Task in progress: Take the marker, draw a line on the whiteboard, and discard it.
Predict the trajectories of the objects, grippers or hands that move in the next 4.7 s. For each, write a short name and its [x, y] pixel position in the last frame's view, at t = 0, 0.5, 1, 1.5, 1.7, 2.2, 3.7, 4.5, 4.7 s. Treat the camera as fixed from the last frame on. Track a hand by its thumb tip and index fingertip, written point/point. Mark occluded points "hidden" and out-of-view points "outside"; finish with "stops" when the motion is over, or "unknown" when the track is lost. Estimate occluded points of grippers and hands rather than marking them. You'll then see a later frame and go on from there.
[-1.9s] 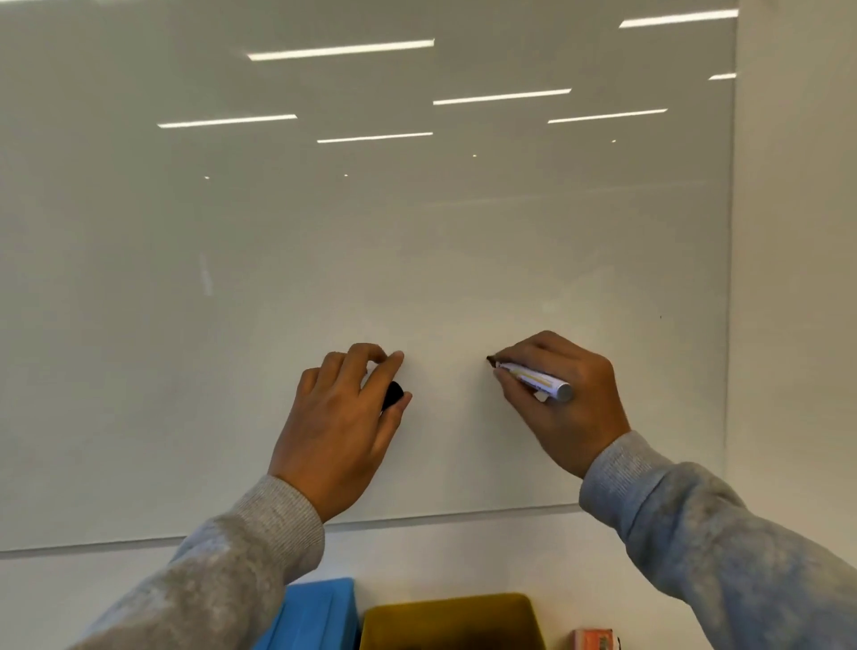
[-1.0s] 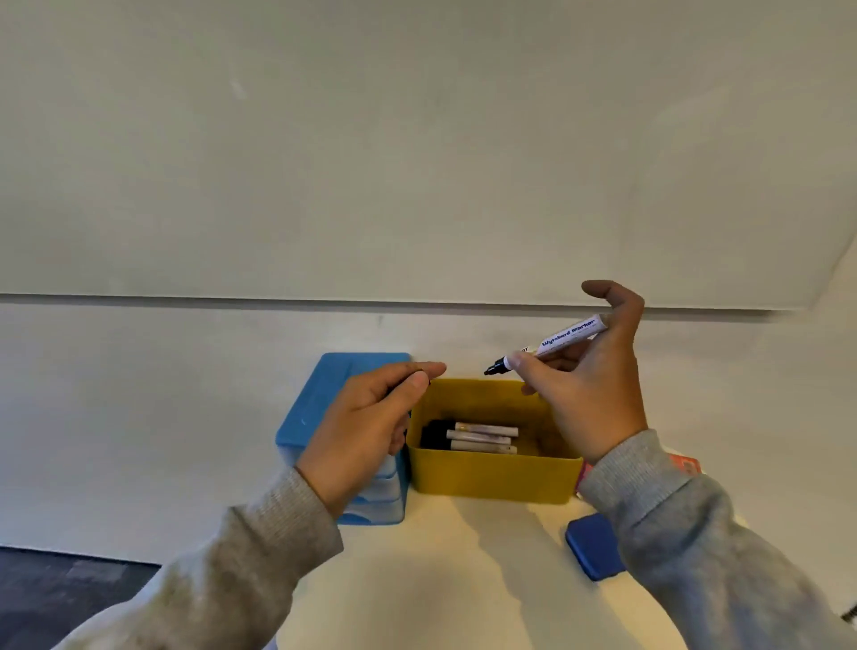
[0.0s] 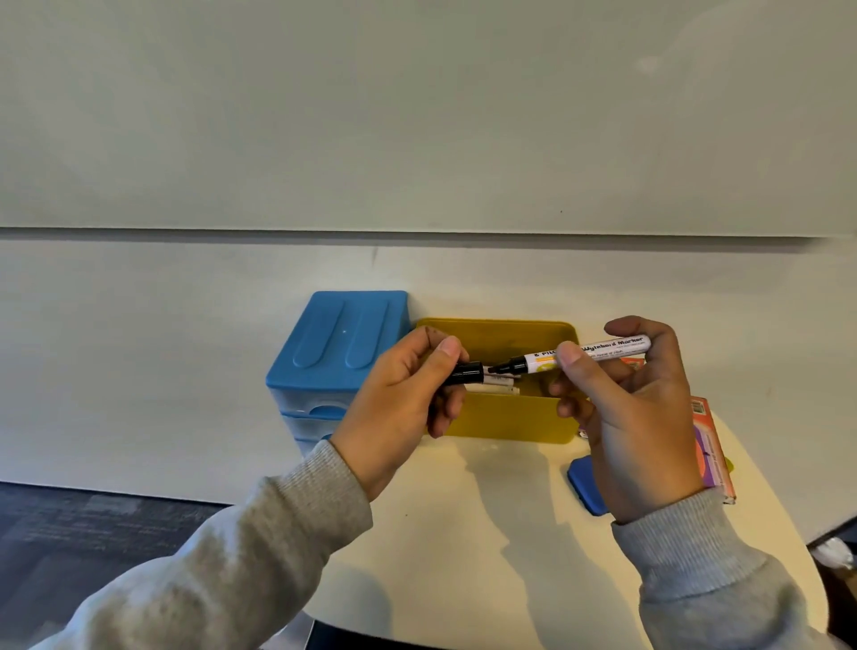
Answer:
white Pilot whiteboard marker: [573, 355] [541, 364] [517, 381] [506, 385] [502, 391] [475, 399] [244, 556] hidden hidden
black marker cap: [463, 374] [463, 360] [459, 372] [447, 377] [445, 382] [443, 392] [264, 531] hidden hidden
left hand: [452, 342]/[466, 365] [472, 366]/[474, 351] [449, 339]/[451, 390] [434, 320]/[437, 400] [428, 324]/[430, 403] [429, 332]/[431, 404] [257, 544]/[245, 556] [271, 566]/[260, 551] [275, 542]/[265, 544]
right hand: [565, 349]/[599, 323] [560, 371]/[551, 351] [538, 376]/[519, 373] [493, 387]/[506, 386] [494, 401]/[501, 396] [493, 405]/[507, 412] [388, 515]/[386, 491] stops

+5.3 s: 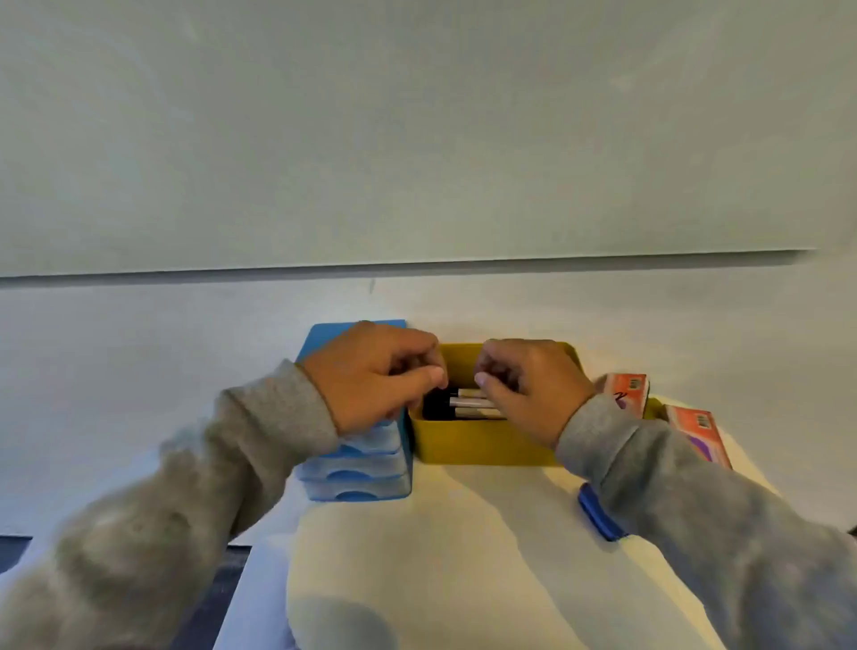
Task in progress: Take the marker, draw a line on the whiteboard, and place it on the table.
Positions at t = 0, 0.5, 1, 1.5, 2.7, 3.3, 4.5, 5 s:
white Pilot whiteboard marker: [469, 402] [476, 402] [499, 347] [535, 300] [604, 342] [631, 343] [638, 188] outside
black marker cap: hidden hidden [458, 353] [486, 327] [522, 393] [535, 391] [445, 152] outside
left hand: [437, 370]/[440, 386] [473, 362]/[472, 368] [479, 355]/[484, 332] [506, 330]/[496, 340] [566, 396]/[535, 408] [579, 387]/[535, 409] [486, 137]/[458, 181] outside
right hand: [477, 372]/[478, 377] [506, 404]/[504, 400] [521, 347]/[523, 352] [554, 283]/[542, 290] [536, 318]/[575, 373] [561, 317]/[590, 372] [589, 175]/[582, 198] outside

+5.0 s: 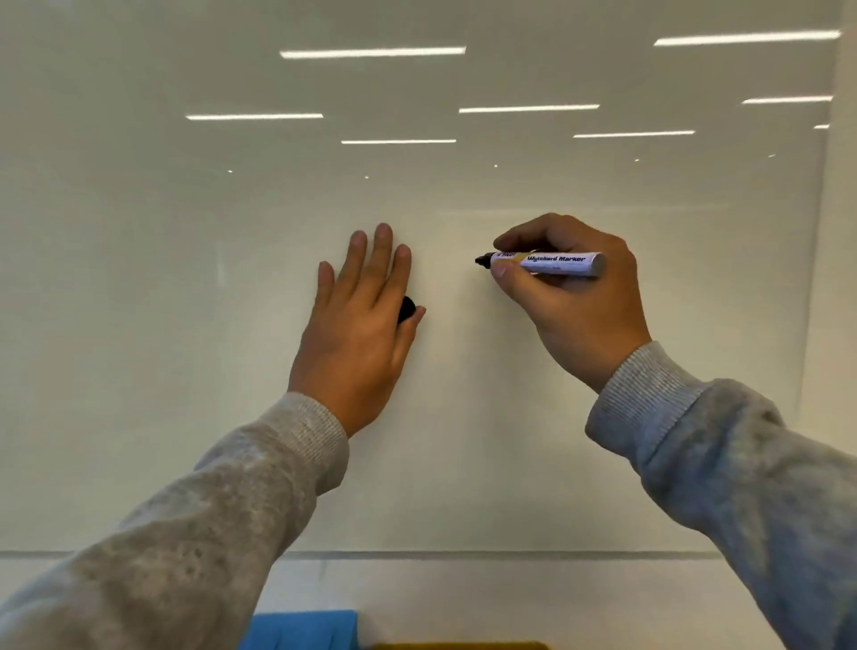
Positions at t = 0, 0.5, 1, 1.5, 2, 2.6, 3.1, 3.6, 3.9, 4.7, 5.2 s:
white Pilot whiteboard marker: [542, 263] [509, 287] [523, 314] [552, 314] [583, 323] [607, 351] [609, 400] [603, 459] [599, 477] [634, 490] [630, 498]
black marker cap: [406, 310] [408, 319] [409, 323] [410, 326] [410, 331] [409, 333] [408, 336] [408, 340] [408, 340] [423, 427] [431, 459]
left hand: [411, 310]/[396, 249] [412, 318]/[393, 256] [412, 320]/[392, 258] [413, 324]/[393, 262] [413, 328]/[393, 266] [412, 329]/[392, 267] [411, 334]/[391, 270] [411, 338]/[392, 274] [412, 340]/[394, 275] [429, 431]/[417, 363] [444, 463]/[434, 391]
right hand: [500, 258]/[501, 249] [470, 272]/[471, 263] [483, 301]/[482, 289] [511, 301]/[511, 289] [541, 308]/[544, 294] [558, 337]/[561, 322] [557, 388]/[562, 371] [561, 435]/[563, 419] [559, 451]/[559, 436] [587, 474]/[589, 456] [584, 512]/[654, 449]

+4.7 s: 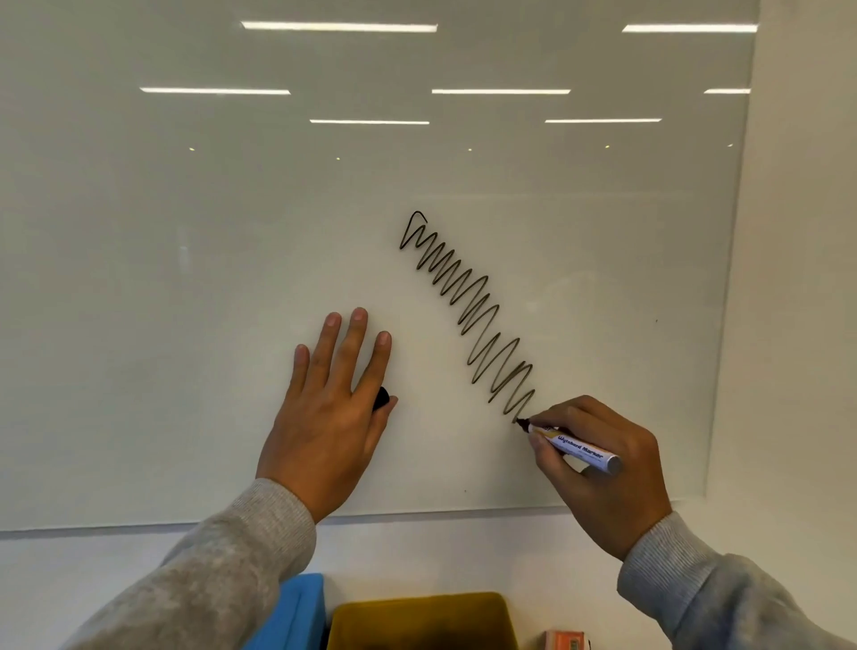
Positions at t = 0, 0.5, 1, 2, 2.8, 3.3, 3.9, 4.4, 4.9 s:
white Pilot whiteboard marker: [570, 446] [568, 457] [555, 541] [521, 638] outside outside outside outside outside
black marker cap: [380, 397] [387, 426] [394, 580] outside outside hidden hidden hidden hidden
left hand: [386, 400]/[375, 337] [399, 428]/[391, 363] [418, 563]/[432, 530] outside outside outside outside outside outside
right hand: [529, 434]/[532, 418] [524, 466]/[586, 408] [524, 539]/[577, 492] [514, 612]/[539, 582] outside outside outside outside outside

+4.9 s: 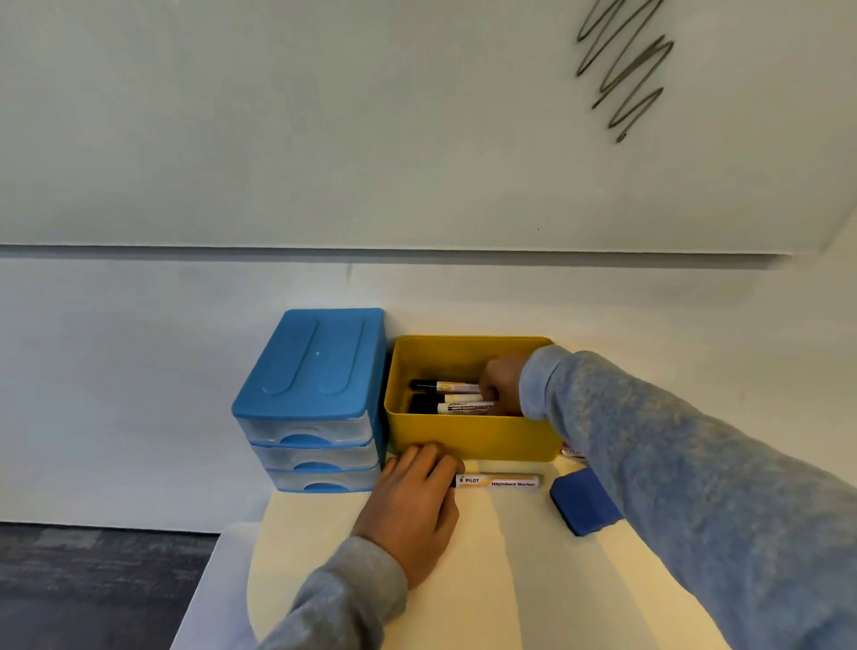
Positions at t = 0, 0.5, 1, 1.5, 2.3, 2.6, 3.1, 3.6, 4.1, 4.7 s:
white Avanti whiteboard marker: [462, 407] [498, 365] [538, 376] [529, 375] [517, 338] [585, 316] [572, 253] [645, 151] outside outside
black marker cap: [423, 407] [445, 376] [473, 375] [479, 364] [494, 341] [422, 317] [438, 234] [432, 31] outside outside
left hand: [457, 488]/[464, 471] [466, 458]/[470, 437] [497, 387]/[475, 373] [518, 391]/[457, 367] [507, 339]/[433, 355] [451, 334]/[388, 358] [465, 235]/[433, 264] [452, 22]/[449, 32] outside outside
right hand: [492, 406]/[497, 404] [518, 359]/[519, 365] [569, 373]/[551, 374] [531, 383]/[539, 364] [518, 325]/[533, 307] [584, 327]/[591, 319] [562, 265]/[565, 249] [656, 116]/[643, 147] outside outside

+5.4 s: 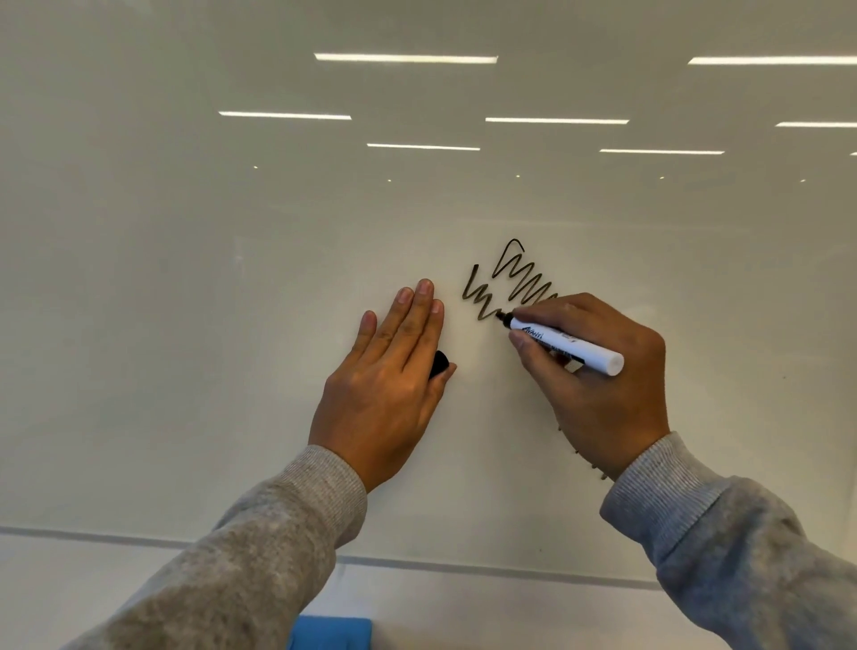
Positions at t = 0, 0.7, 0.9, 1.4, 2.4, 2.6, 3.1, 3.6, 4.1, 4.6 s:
white Avanti whiteboard marker: [562, 343] [578, 382] [597, 385] [614, 436] [636, 489] [641, 502] [646, 507] [646, 599] outside outside
black marker cap: [438, 363] [437, 366] [437, 367] [435, 369] [436, 374] [436, 374] [435, 379] [436, 502] outside outside
left hand: [441, 365]/[426, 302] [438, 369]/[425, 304] [439, 370]/[426, 306] [438, 371]/[424, 308] [440, 376]/[426, 310] [440, 376]/[426, 310] [440, 380]/[430, 313] [448, 511]/[441, 435] outside/[461, 648] outside
right hand: [519, 331]/[519, 309] [533, 370]/[533, 351] [551, 373]/[548, 353] [572, 420]/[566, 396] [589, 477]/[582, 458] [597, 492]/[587, 471] [596, 503]/[604, 488] [596, 621]/[658, 536] outside/[654, 631] outside

